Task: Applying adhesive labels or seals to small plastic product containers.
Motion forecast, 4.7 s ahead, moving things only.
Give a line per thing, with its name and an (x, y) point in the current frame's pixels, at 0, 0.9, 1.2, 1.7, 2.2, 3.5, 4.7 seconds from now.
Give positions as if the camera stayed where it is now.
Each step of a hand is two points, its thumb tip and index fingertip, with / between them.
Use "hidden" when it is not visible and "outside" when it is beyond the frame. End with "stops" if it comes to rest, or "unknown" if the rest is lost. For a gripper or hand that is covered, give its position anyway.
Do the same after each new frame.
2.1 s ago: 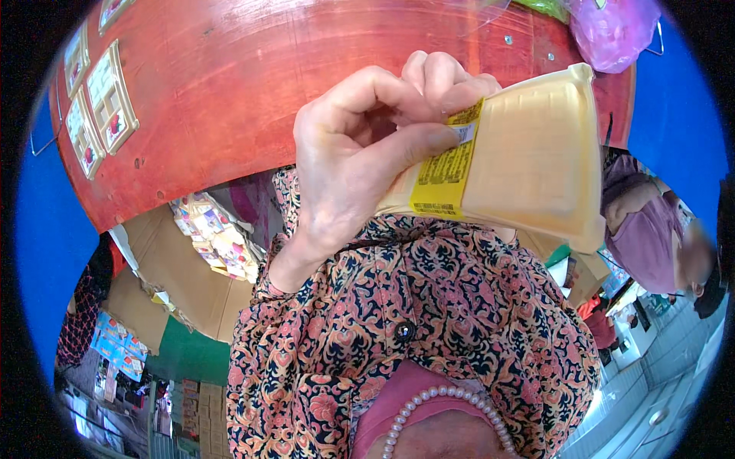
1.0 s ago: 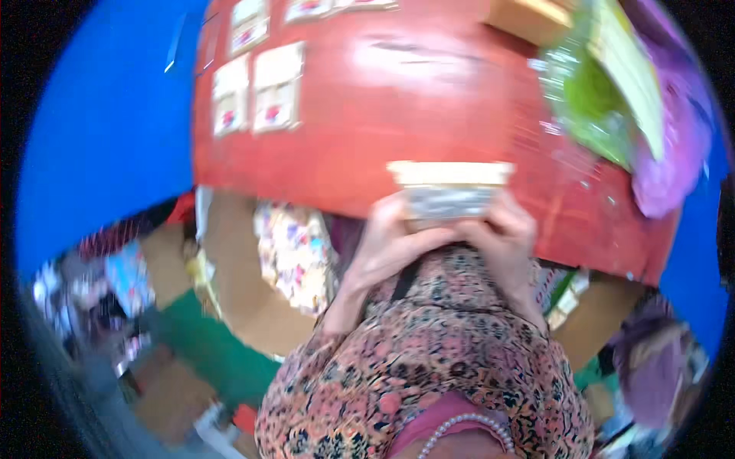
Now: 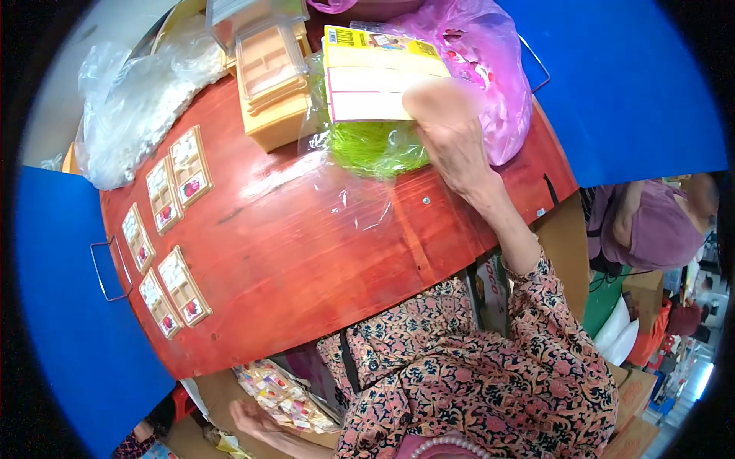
pale yellow label backing sheets: (381, 76) (396, 198) (401, 218) (414, 237) (405, 227) (399, 249) (409, 260)
yellow printed adhesive label: (382, 44) (396, 150) (415, 167) (400, 187) (407, 186) (381, 210) (388, 226)
left hand: (237, 402)/(235, 397) (352, 187)/(357, 170) (371, 204)/(374, 182) (400, 219)/(400, 204) (346, 215)/(352, 199) (378, 226)/(388, 225) (394, 233)/(379, 241)
right hand: (423, 126)/(413, 97) (423, 216)/(414, 176) (393, 194)/(385, 157) (402, 202)/(396, 170) (470, 171)/(458, 149) (403, 212)/(390, 189) (401, 227)/(402, 214)

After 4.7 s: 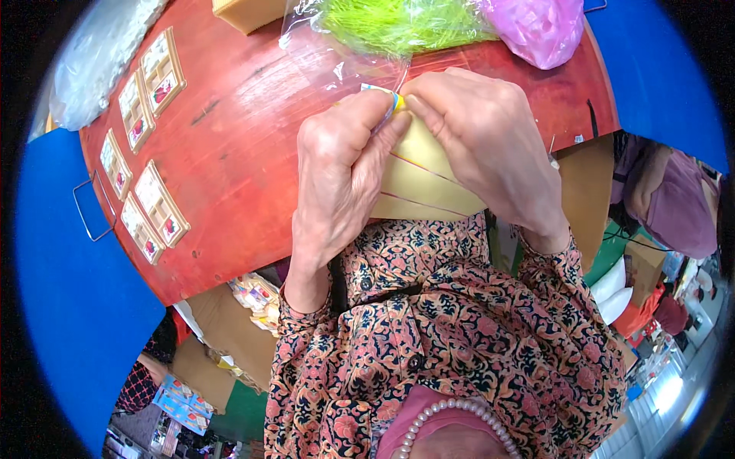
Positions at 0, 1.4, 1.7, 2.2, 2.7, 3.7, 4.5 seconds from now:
pale yellow label backing sheets: (423, 158) (455, 89) outside outside outside outside outside
yellow printed adhesive label: (399, 102) (597, 78) (621, 115) (601, 141) (573, 127) (593, 174) (376, 166)
tan plastic compartment container: (161, 203) (161, 203) (161, 203) (161, 203) (161, 203) (158, 199) (255, 174)
left hand: (405, 118)/(383, 128) (374, 105)/(374, 91) outside outside outside (182, 185)/(159, 186) (326, 326)/(264, 235)
right hand: (416, 110)/(419, 94) (641, 83)/(633, 60) (666, 141)/(668, 125) (651, 125)/(648, 110) (627, 111)/(614, 88) (627, 73)/(625, 73) (464, 158)/(426, 99)

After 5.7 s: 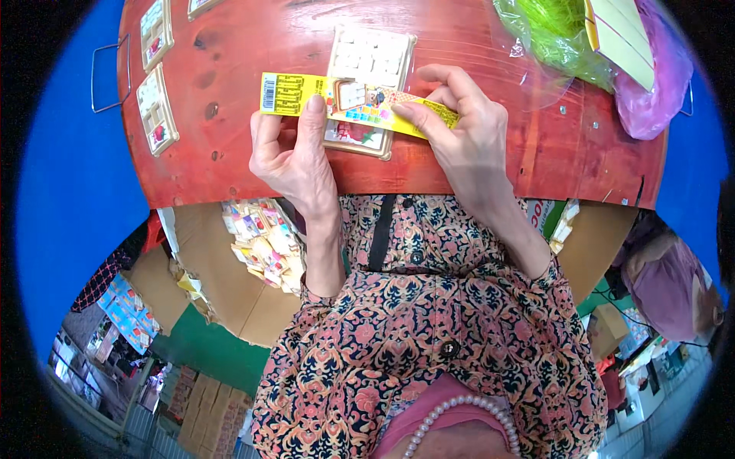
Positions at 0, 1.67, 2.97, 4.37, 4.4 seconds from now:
yellow printed adhesive label: (358, 101) (335, 187) (433, 222) (488, 217) (491, 218)
tan plastic compartment container: (365, 90) (328, 174) (501, 245) (523, 243) (525, 244)
left hand: (313, 97)/(305, 91) (309, 199)/(298, 189) (427, 213)/(441, 195) (487, 206)/(484, 201) (487, 203)/(487, 199)
right hand: (408, 106)/(420, 81) (364, 173)/(381, 151) (477, 208)/(460, 193) (485, 230)/(504, 172) (486, 242)/(512, 169)

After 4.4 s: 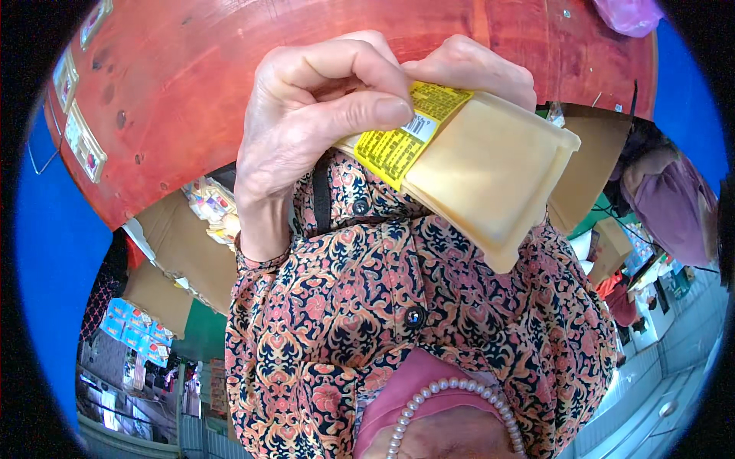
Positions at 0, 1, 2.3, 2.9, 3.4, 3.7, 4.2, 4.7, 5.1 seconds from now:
pale yellow label backing sheets: hidden hidden hidden hidden hidden hidden hidden outside (631, 133)
yellow printed adhesive label: (410, 133) (398, 148) hidden hidden hidden hidden hidden hidden hidden
tan plastic compartment container: (464, 163) (441, 177) hidden hidden hidden hidden hidden hidden hidden
tan plastic compartment container: (85, 141) (85, 141) (85, 141) (80, 135) (95, 122) (98, 109) stops
left hand: (407, 114)/(405, 109) (346, 75)/(361, 75) (231, 230)/(230, 230) (103, 128)/(86, 134) (131, 114)/(99, 115) (135, 110)/(100, 106) unknown
right hand: (400, 171)/(423, 54) (414, 129)/(397, 98) (340, 146)/(337, 133) unknown

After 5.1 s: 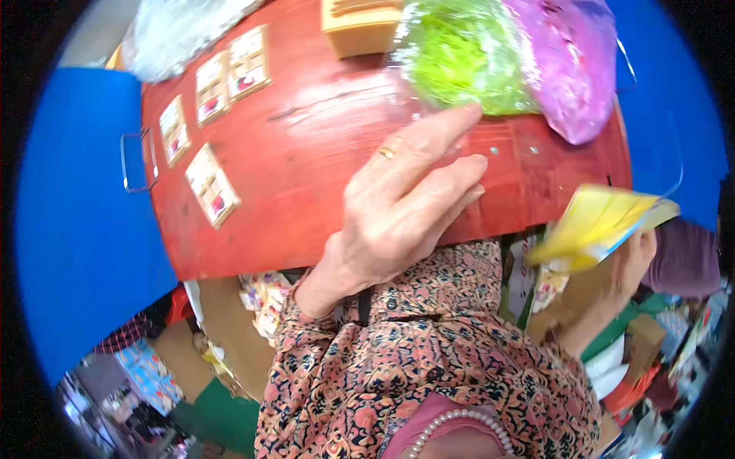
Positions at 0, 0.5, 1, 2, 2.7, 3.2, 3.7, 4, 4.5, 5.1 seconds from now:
pale yellow label backing sheets: (599, 224) (530, 261) hidden hidden hidden hidden hidden hidden hidden hidden
tan plastic compartment container: (249, 62) (249, 62) (249, 62) (254, 85) (263, 95) (265, 96) (262, 84) (256, 96) stops
left hand: (473, 184)/(478, 158) (377, 194)/(377, 185) (295, 137)/(290, 127) (277, 94)/(260, 72) (285, 107)/(268, 82) (285, 105)/(267, 81) (288, 89)/(268, 70) (233, 142)/(207, 133) (224, 183)/(196, 180) unknown
right hand: (629, 224)/(629, 213) (543, 234)/(540, 232) (511, 191)/(506, 187) (491, 254)/(495, 255) (522, 206)/(525, 184) (509, 180)/(512, 156) (521, 158)/(521, 138) (520, 159)/(520, 144) (518, 157)/(519, 135) (653, 135)/(622, 102)

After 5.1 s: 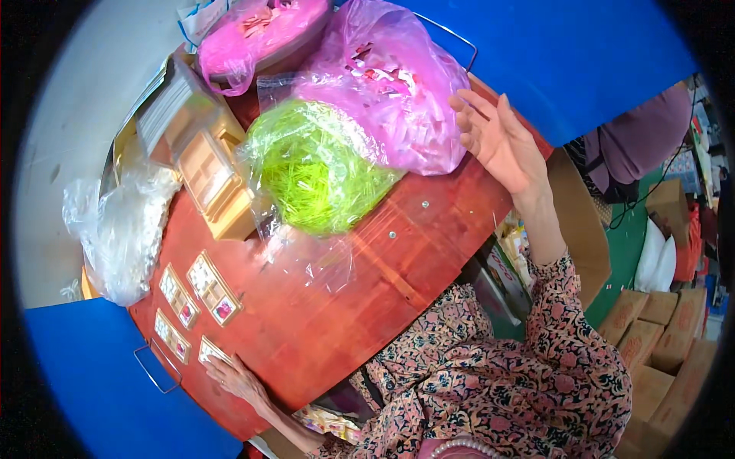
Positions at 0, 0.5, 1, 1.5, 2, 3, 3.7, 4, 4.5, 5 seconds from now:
right hand: (506, 96)/(462, 93) (465, 101)/(436, 97) (463, 79)/(444, 73) (415, 106)/(398, 102) (423, 118)/(407, 115) (404, 127)/(388, 122) (196, 85)/(204, 84) (149, 78)/(151, 68) (161, 75)/(163, 69) (159, 77)/(162, 71)

